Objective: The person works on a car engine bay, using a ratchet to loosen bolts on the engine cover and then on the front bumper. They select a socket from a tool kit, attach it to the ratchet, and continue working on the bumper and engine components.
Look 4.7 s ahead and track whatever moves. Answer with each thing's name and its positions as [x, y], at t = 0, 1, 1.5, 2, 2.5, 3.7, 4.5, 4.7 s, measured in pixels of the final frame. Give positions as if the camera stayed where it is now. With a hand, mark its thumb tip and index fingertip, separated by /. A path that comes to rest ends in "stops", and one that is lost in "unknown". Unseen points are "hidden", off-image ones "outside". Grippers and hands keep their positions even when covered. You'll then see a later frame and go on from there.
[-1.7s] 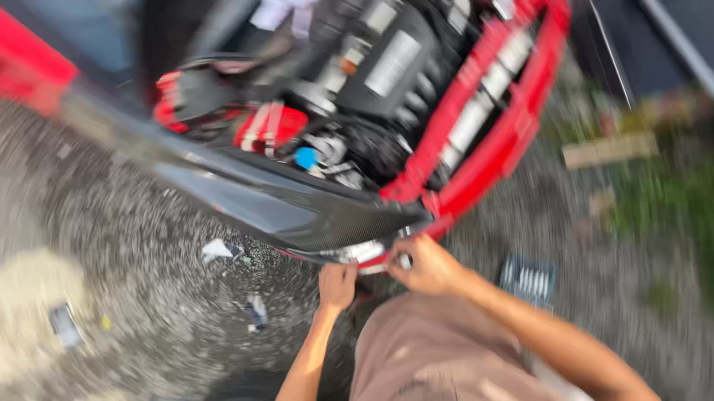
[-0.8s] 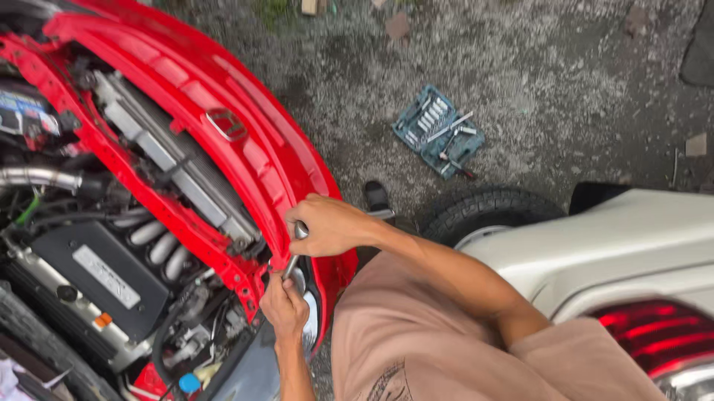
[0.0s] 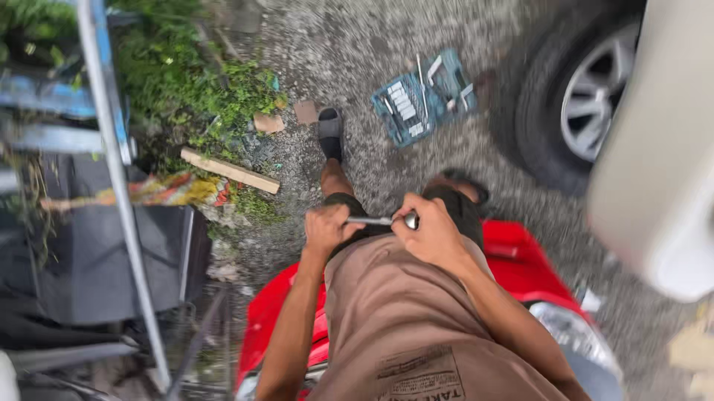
ratchet wrench with extension bar: [388, 221] [426, 192] [425, 190] stops
left hand: [363, 227]/[336, 224] [405, 137]/[418, 140] [415, 138]/[429, 131] [418, 133]/[427, 135] [424, 138]/[426, 138] [427, 138]/[428, 136] [419, 119]/[421, 120] [418, 119]/[422, 119]
right hand: [391, 223]/[396, 222] [430, 194]/[428, 195] [426, 195]/[424, 197] stops

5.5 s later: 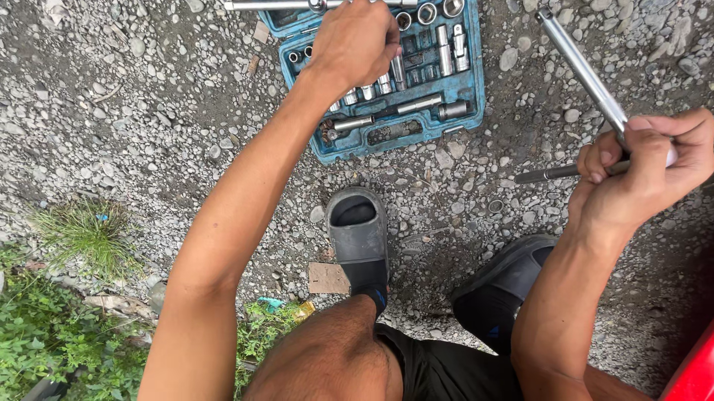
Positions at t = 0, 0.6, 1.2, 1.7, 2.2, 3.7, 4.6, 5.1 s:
ratchet wrench with extension bar: [619, 123] [620, 122] [623, 120] [629, 113] [632, 112] [631, 119] [614, 108] [598, 109]
left hand: [392, 49]/[385, 47] [407, 49]/[387, 48] [401, 25]/[387, 21] [326, 90]/[327, 81] [358, 130]/[352, 113] [364, 128]/[367, 111] [335, 88]/[338, 69] [325, 83]/[326, 69]
right hand: [647, 129]/[651, 139] [649, 127]/[647, 137] [647, 135]/[643, 138] [656, 129]/[642, 134] [663, 125]/[651, 129] [656, 131]/[648, 128] [638, 112]/[644, 130] [615, 112]/[627, 124]

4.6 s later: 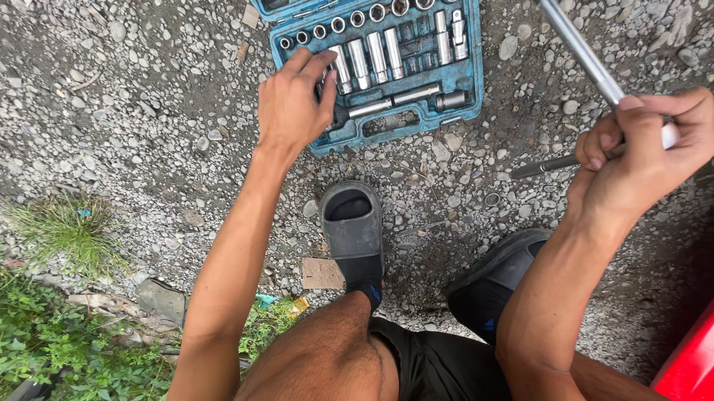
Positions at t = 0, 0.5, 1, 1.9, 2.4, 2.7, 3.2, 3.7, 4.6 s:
ratchet wrench with extension bar: [616, 98] [600, 99] [563, 96] [525, 103] [519, 103] [493, 122] [469, 121] [503, 110] [509, 112]
left hand: [329, 75]/[332, 56] [318, 70]/[320, 56] [304, 61]/[299, 60] [318, 59]/[321, 53] [314, 65]/[317, 59] [295, 56]/[298, 49] [327, 72]/[327, 50] [366, 43]/[358, 41] [368, 54]/[352, 53]
right hand: [640, 101]/[646, 120] [617, 102]/[629, 114] [578, 96]/[591, 114] [539, 109]/[555, 116] [530, 108]/[543, 117] [509, 124]/[520, 130] [482, 124]/[496, 134] [519, 116]/[531, 125] [524, 119]/[539, 128]

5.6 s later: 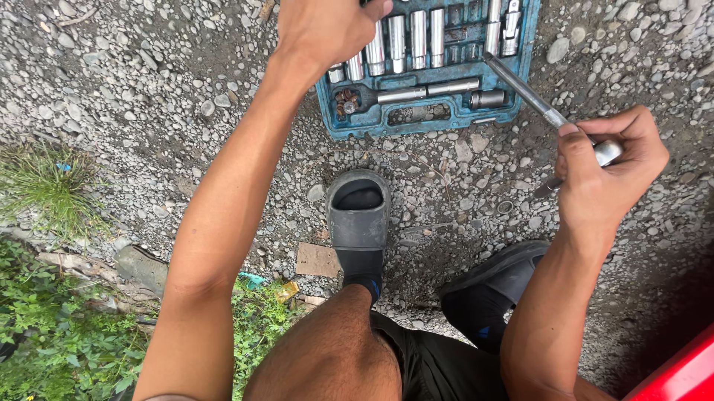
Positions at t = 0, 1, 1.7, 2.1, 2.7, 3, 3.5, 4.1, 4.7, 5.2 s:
left hand: [384, 9]/[375, 1] [384, 20]/[370, 16] [390, 17]/[374, 13] [338, 13]/[336, 6] [306, 16]/[299, 11] [309, 6]/[300, 4] [321, 10]/outside [312, 16]/[305, 1] stops

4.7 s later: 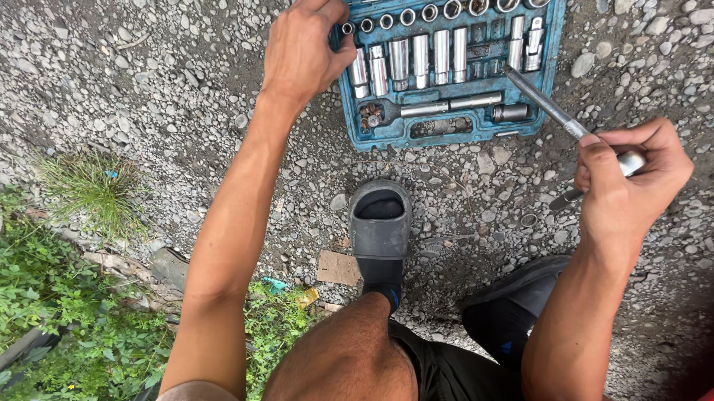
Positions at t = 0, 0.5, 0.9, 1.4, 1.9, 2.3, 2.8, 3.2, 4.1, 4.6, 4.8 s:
short chrome socket: [347, 28] [347, 28] [347, 28] [347, 28] [350, 54] [359, 66] [364, 49] [351, 29] stops
short chrome socket: [367, 25] [367, 25] [367, 25] [367, 25] [367, 25] [367, 25] [367, 25] [367, 25] [368, 24] [395, 79] [395, 83]
left hand: [346, 36]/[341, 16] [345, 37]/[338, 21] [348, 37]/[346, 17] [343, 34]/[340, 19] [347, 58]/[345, 44] [353, 73]/[341, 59] [354, 54]/[352, 35] [348, 38]/[353, 27] [358, 30]/[356, 12] [382, 86]/[385, 58] [383, 87]/[390, 63]
right hand: [593, 135]/[610, 150] [593, 133]/[610, 146] [602, 134]/[617, 147] [600, 134]/[615, 147] [597, 134]/[612, 147] [591, 132]/[608, 147] [596, 133]/[615, 147] [598, 133]/[615, 148] [598, 135]/[613, 146] [581, 138]/[596, 154] [578, 137]/[593, 153]

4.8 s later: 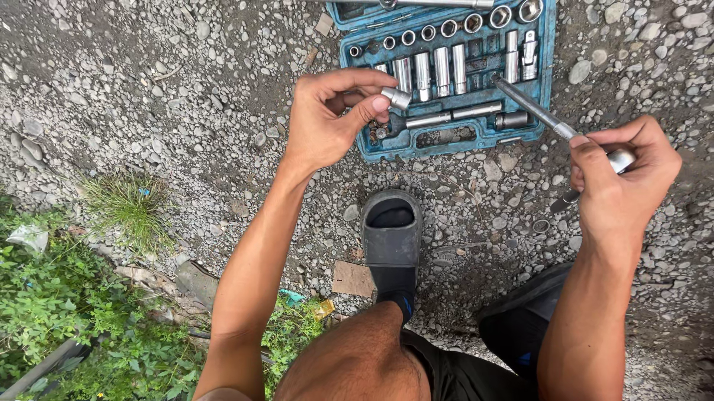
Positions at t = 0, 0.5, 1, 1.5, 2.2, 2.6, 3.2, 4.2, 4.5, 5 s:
short chrome socket: [396, 97] [399, 99] [372, 49] [373, 48] hidden hidden hidden hidden hidden hidden
short chrome socket: [407, 38] [407, 38] [407, 38] [407, 38] [407, 38] [407, 38] [407, 38] [412, 37] [417, 57] [406, 53]
left hand: [387, 102]/[393, 80] [391, 93]/[391, 90] [376, 54]/[374, 40] [376, 55]/[371, 41] [382, 53]/[382, 33] [384, 53]/[378, 38] [388, 54]/[379, 40] [404, 41]/[402, 19] [407, 62]/[402, 48] [397, 65]/[393, 46]
right hand: [580, 141]/[596, 156] [589, 136]/[607, 143] [587, 136]/[605, 145] [587, 139]/[604, 152] [584, 145]/[600, 159] [585, 143]/[601, 156] [583, 143]/[598, 158] [576, 142]/[590, 154] stops

